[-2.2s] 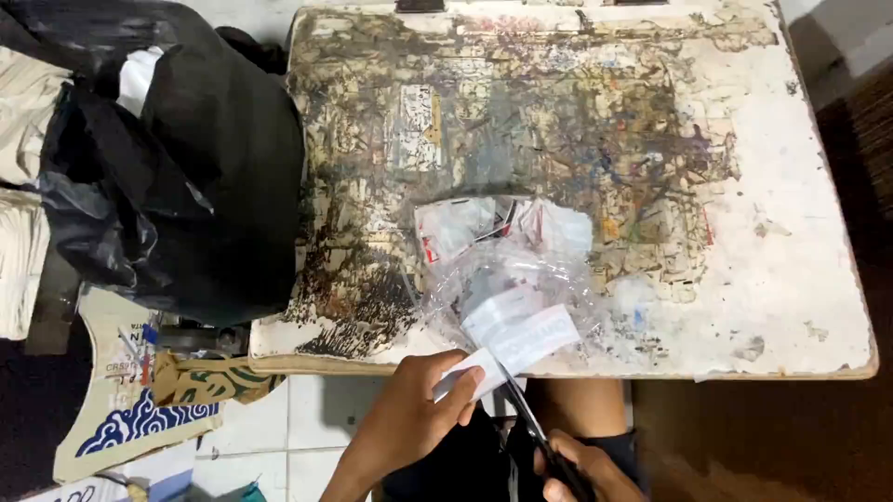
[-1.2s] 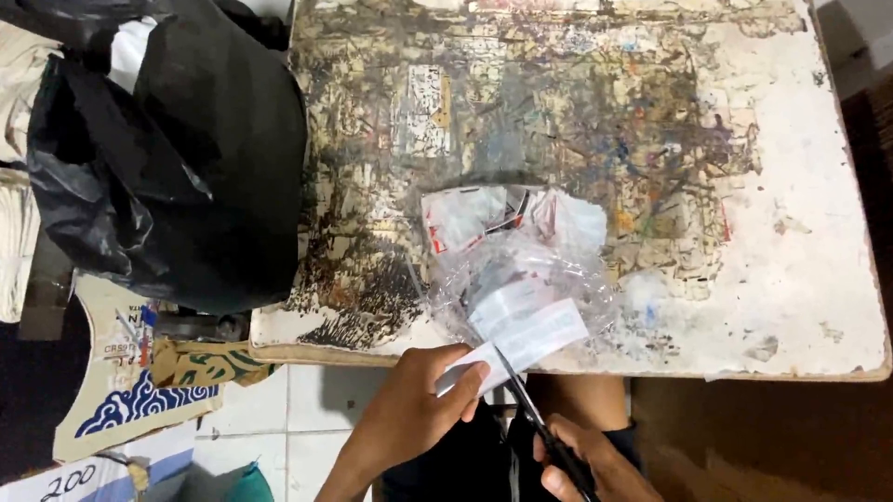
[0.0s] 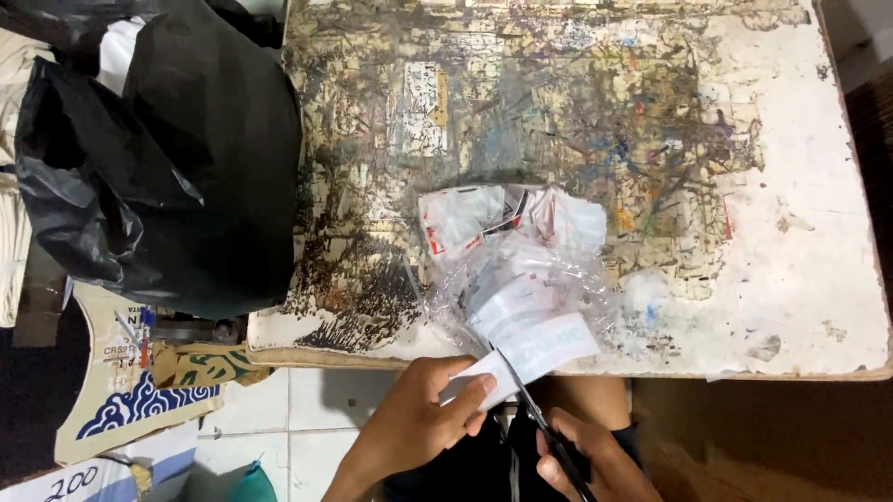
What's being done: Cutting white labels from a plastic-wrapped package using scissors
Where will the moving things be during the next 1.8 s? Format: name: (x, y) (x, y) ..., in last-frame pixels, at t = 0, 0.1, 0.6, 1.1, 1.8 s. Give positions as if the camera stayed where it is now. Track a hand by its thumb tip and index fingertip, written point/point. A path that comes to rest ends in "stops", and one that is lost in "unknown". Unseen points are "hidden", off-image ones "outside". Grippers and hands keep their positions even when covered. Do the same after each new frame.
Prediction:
black scissors: (539, 417) (539, 416) (540, 406) (541, 390) (686, 396)
white label strip: (511, 365) (511, 365) (514, 364) (502, 354) (509, 386)
left hand: (494, 379)/(479, 415) (494, 380)/(478, 413) (502, 376)/(494, 407) (508, 351)/(501, 382) (475, 370)/(481, 350)
right hand: (541, 461)/(547, 462) (544, 457)/(550, 461) (542, 444)/(555, 451) (539, 415)/(539, 420) (658, 410)/(673, 427)

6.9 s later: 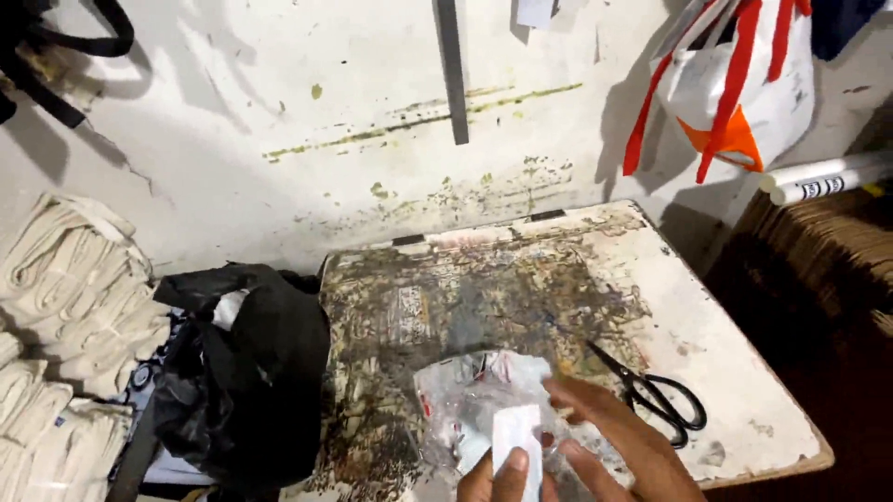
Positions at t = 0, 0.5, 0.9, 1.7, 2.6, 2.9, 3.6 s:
white label strip: hidden (517, 465) (515, 467) (511, 467) (509, 478) stops
right hand: (567, 442)/(544, 382) (527, 443)/(513, 427) (530, 442)/(528, 444) (537, 436)/(538, 441) (512, 440)/(511, 442) (512, 440)/(515, 442) (508, 448)/(495, 441)

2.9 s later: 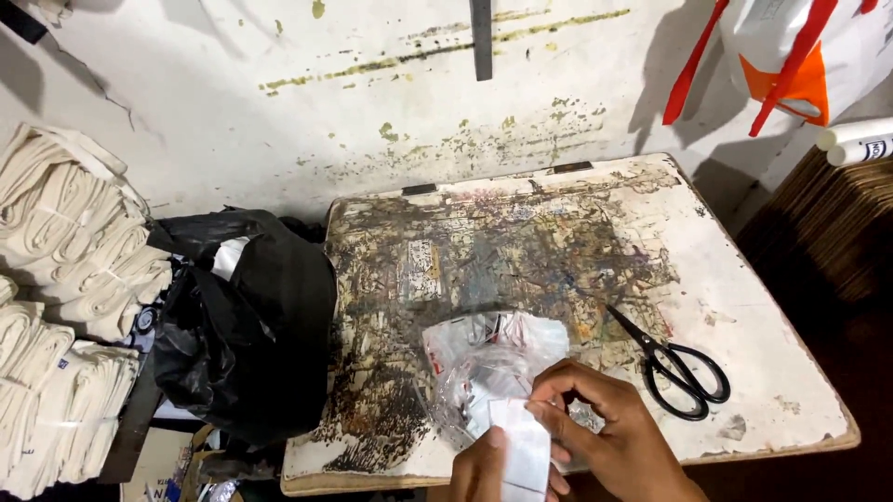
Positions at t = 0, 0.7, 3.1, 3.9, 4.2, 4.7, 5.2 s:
white label strip: (520, 443) (521, 449) (588, 456) (556, 434) stops
left hand: (498, 427)/(559, 455) (542, 447)/(559, 495) (578, 452)/(605, 464) (557, 425)/(584, 456) (562, 428)/(588, 451) (565, 427)/(585, 462) (563, 430)/(575, 487)
right hand: (534, 410)/(537, 411) (530, 418)/(516, 409) (631, 420)/(610, 403) (568, 407)/(569, 406) (576, 401)/(574, 416) (581, 410)/(569, 410) (577, 412)/(570, 415)

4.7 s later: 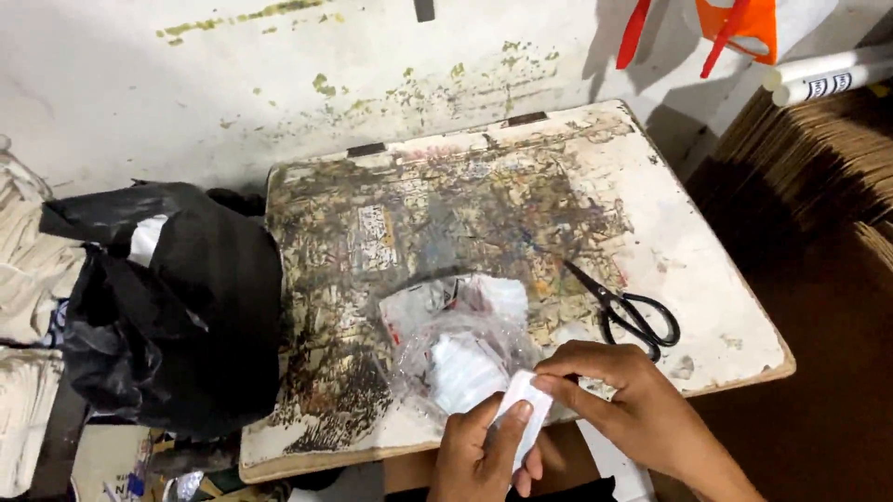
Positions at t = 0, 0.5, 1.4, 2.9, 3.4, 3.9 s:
white label strip: (522, 413) (523, 414) (528, 410) (511, 405) stops
left hand: (527, 401)/(548, 432) (525, 406)/(539, 459) (510, 437)/(523, 473) (493, 415)/(531, 419) (492, 414)/(517, 421) (494, 416)/(518, 409)
right hand: (542, 386)/(530, 385) (538, 388)/(531, 390) (570, 353)/(564, 357) (530, 382)/(536, 402) (529, 383)/(526, 377) (523, 372)/(517, 391)

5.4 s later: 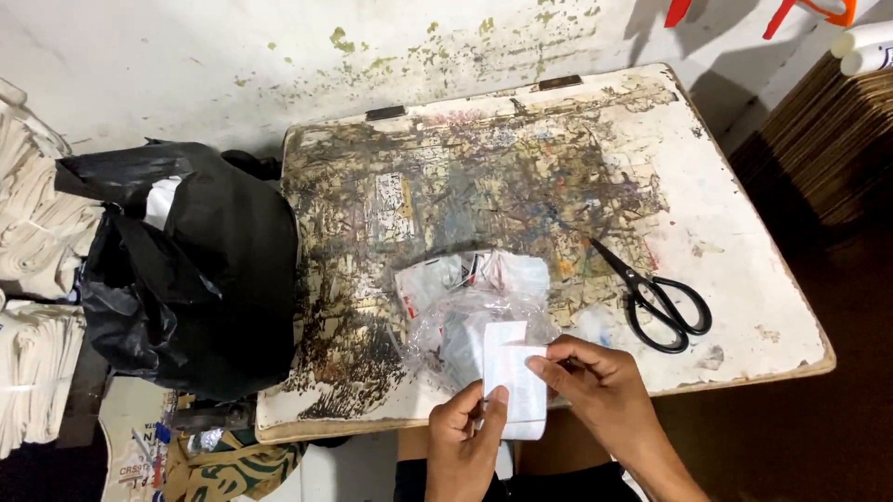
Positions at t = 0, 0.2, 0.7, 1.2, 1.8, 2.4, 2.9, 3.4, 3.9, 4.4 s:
white label strip: (515, 381) (518, 384) (524, 385) (521, 377) (515, 384) (516, 393) (516, 388) (518, 392) (520, 397) (534, 407)
left hand: (504, 393)/(512, 410) (505, 394)/(521, 389) (510, 401)/(531, 395) (502, 380)/(504, 363) (502, 386)/(506, 375) (496, 383)/(510, 380) (500, 381)/(510, 371) (498, 381)/(506, 366) (501, 382)/(511, 376) (530, 418)/(565, 442)
right hand: (534, 365)/(542, 375) (537, 367)/(544, 371) (539, 355)/(538, 360) (533, 362)/(532, 358) (525, 376)/(530, 337) (524, 388)/(510, 352) (525, 381)/(512, 370) (525, 383)/(519, 350) (535, 375)/(525, 353) (566, 352)/(558, 351)

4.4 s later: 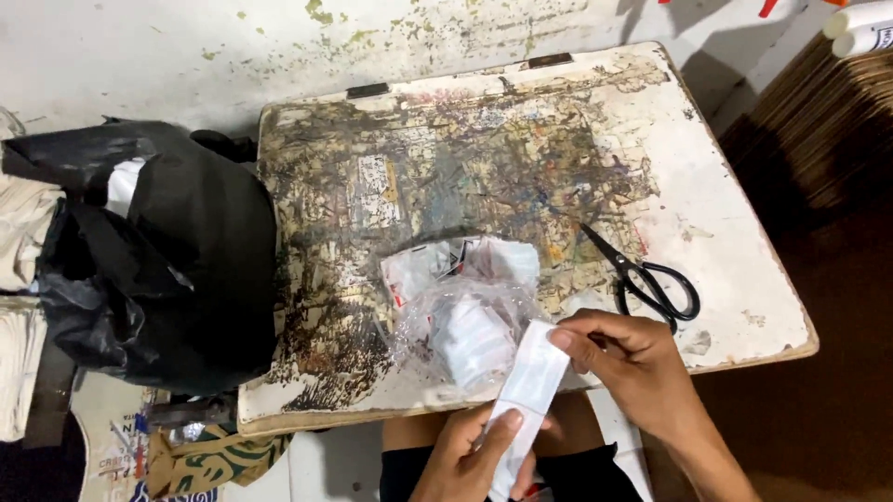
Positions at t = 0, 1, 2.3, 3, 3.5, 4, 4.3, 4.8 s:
black scissors: (636, 275) (636, 275) (581, 474) (517, 438) (512, 436) (515, 437) (512, 430) (510, 421)
white label strip: (525, 397) (472, 390) (465, 359) (468, 370) (470, 373) (471, 371) (476, 375) (475, 365)
left hand: (520, 409)/(555, 431) (444, 404)/(436, 453) (443, 368)/(438, 428) (445, 383)/(442, 431) (447, 384)/(451, 430) (449, 385)/(448, 441) (454, 389)/(457, 429) (460, 376)/(452, 431)
right hand: (557, 341)/(548, 340) (524, 361)/(520, 375) (603, 461)/(593, 487) (545, 492)/(528, 464) (539, 488)/(522, 479) (522, 477)/(540, 484) (527, 479)/(546, 482) (523, 469)/(537, 469)

